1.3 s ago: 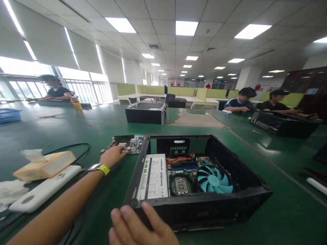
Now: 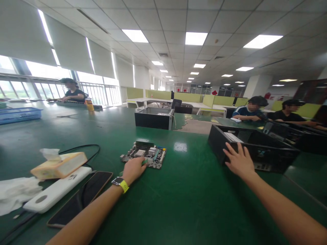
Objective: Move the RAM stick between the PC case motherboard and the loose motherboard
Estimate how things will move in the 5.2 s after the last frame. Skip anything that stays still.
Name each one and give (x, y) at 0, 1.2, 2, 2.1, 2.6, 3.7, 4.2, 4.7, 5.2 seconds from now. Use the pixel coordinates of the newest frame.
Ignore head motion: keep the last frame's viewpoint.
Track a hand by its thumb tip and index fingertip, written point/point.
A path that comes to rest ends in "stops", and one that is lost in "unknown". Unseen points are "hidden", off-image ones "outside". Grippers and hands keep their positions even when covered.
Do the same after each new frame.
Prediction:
bare black motherboard: (145, 155) (210, 216) (211, 217) (211, 217) (211, 217) (212, 218) (210, 212) (164, 163) (134, 150)
green RAM stick with white label: hidden (156, 191) (156, 191) (156, 191) (156, 191) (156, 191) (199, 229) hidden hidden
dark green RAM stick: (145, 144) (199, 183) (201, 183) (201, 183) (201, 184) (202, 184) (201, 182) (162, 151) (134, 141)
left hand: (147, 164)/(144, 164) (181, 186)/(183, 184) (184, 192)/(186, 187) (184, 192)/(186, 187) (184, 192)/(186, 187) (184, 189)/(186, 184) outside/(236, 242) (171, 172)/(170, 168) (140, 156)/(139, 153)
right hand: (227, 162)/(224, 150) (216, 187)/(215, 183) (216, 191)/(214, 182) (216, 191)/(213, 182) (216, 192)/(214, 182) (215, 191)/(214, 181) (219, 184)/(216, 179) (227, 181)/(223, 176) (222, 183)/(218, 177)

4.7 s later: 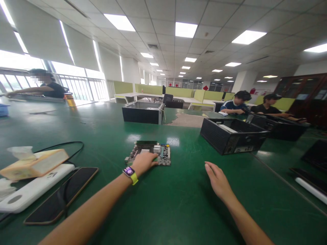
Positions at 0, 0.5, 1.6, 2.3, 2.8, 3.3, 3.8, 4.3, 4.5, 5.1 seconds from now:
bare black motherboard: (150, 154) (120, 144) stops
green RAM stick with white label: hidden hidden hidden (158, 161) (161, 164) (163, 151) (165, 138) stops
dark green RAM stick: (147, 143) (119, 136) stops
left hand: (158, 163)/(157, 159) (127, 150)/(126, 148) (150, 169)/(156, 168) (153, 170)/(153, 169) (160, 176)/(160, 172) (168, 151)/(166, 148) (144, 152)/(140, 148) (140, 152)/(137, 151) (143, 153)/(139, 149) (171, 151)/(168, 150)
right hand: (207, 167)/(205, 163) (203, 169)/(201, 165) (205, 168)/(207, 162) (204, 170)/(206, 163) (203, 171)/(204, 163) (199, 173)/(200, 166) (197, 176)/(197, 168) stops

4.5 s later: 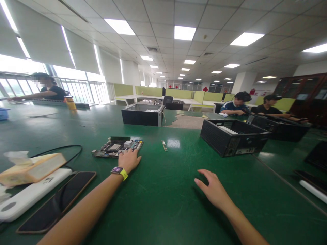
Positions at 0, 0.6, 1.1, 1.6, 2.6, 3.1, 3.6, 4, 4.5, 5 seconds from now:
open black PC case with blue fan: (234, 137) (234, 137) (234, 137) (233, 138) (232, 138) (214, 159) (185, 196) (177, 202) stops
left hand: (142, 156)/(139, 152) (171, 154)/(167, 153) (162, 156)/(159, 150) (128, 164)/(124, 168) (122, 159)/(115, 167) (151, 143)/(144, 151) (187, 150)/(182, 148) (172, 173)/(169, 173) (167, 178)/(167, 176) (169, 175)/(168, 173)
right hand: (198, 180)/(198, 171) (198, 179)/(198, 171) (198, 180)/(198, 171) (221, 142)/(228, 136) (222, 138)/(227, 135) (187, 170)/(198, 159) unknown

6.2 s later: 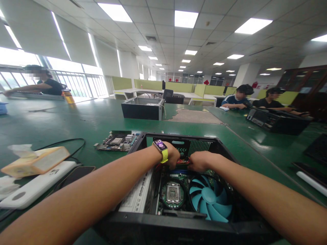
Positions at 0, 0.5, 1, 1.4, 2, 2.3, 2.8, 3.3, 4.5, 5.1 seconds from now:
left hand: (171, 171)/(170, 168) (172, 170)/(170, 168) (173, 171)/(171, 168) (174, 172)/(172, 167) (172, 176)/(171, 168) (172, 175)/(171, 169) (172, 175)/(170, 168) (172, 175)/(170, 168) (171, 178)/(171, 172) (170, 179)/(170, 173)

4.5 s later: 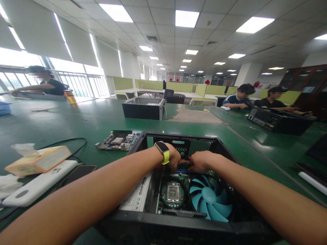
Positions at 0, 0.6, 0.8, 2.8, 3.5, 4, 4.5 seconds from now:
open black PC case with blue fan: (179, 191) (179, 191) (179, 191) (181, 185) (236, 133) stops
bare black motherboard: (119, 142) (119, 142) (119, 142) (119, 141) (139, 153) (168, 172) (177, 185)
dark green RAM stick: (122, 132) (122, 132) (122, 132) (122, 133) (139, 139) (161, 153) (176, 161)
left hand: (172, 177)/(171, 171) (170, 178)/(171, 173) (171, 179)/(171, 173) (126, 147)/(124, 144) (139, 161)/(141, 156) (176, 189)/(178, 186) (169, 169)/(171, 163)
right hand: (190, 172)/(194, 166) (190, 173)/(194, 166) (190, 173)/(194, 166) (100, 231)/(93, 214) (222, 145)/(217, 132) (195, 159)/(198, 149) (186, 170)/(189, 159)

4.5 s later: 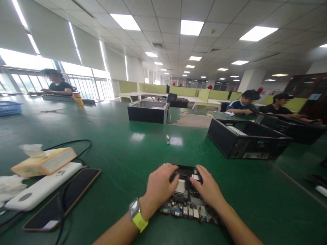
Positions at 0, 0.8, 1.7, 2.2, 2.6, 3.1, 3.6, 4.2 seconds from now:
left hand: (177, 177)/(179, 170) (168, 178)/(167, 164) (169, 178)/(167, 163) stops

